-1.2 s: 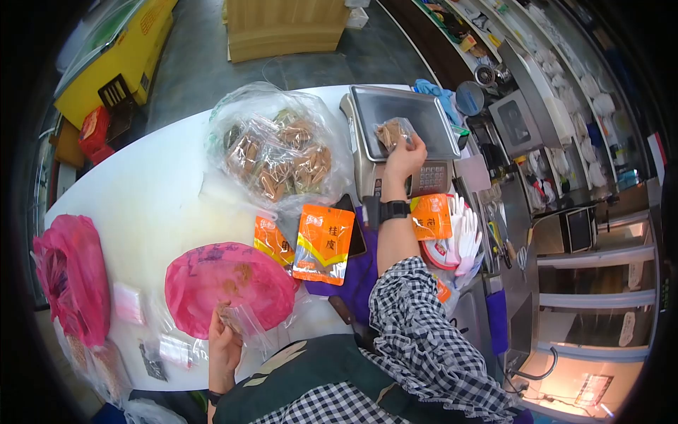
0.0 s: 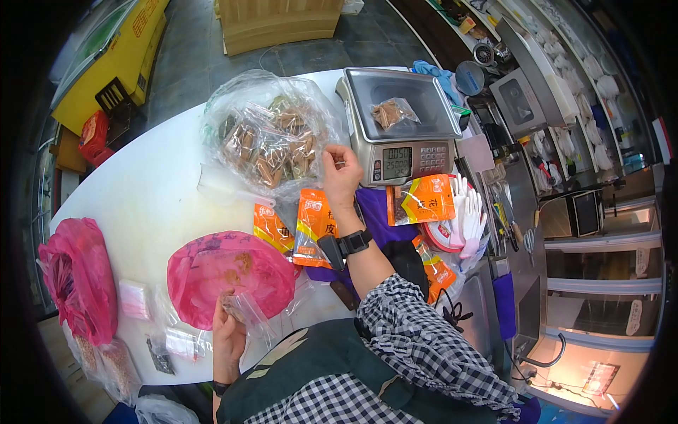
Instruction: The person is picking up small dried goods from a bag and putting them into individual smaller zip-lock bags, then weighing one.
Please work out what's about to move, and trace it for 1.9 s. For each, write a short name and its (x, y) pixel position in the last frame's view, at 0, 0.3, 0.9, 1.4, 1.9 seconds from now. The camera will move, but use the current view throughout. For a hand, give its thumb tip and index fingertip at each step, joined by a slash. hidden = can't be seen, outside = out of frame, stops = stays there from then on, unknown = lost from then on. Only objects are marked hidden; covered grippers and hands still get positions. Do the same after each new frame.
small zip-lock bag filled with cinnamon bark and spices: (393, 113) (388, 113) (382, 102) (263, 140) hidden
right hand: (327, 153)/(328, 149) (366, 122)/(390, 116) (378, 107)/(388, 108) (276, 140)/(283, 131) (321, 144)/(323, 127)

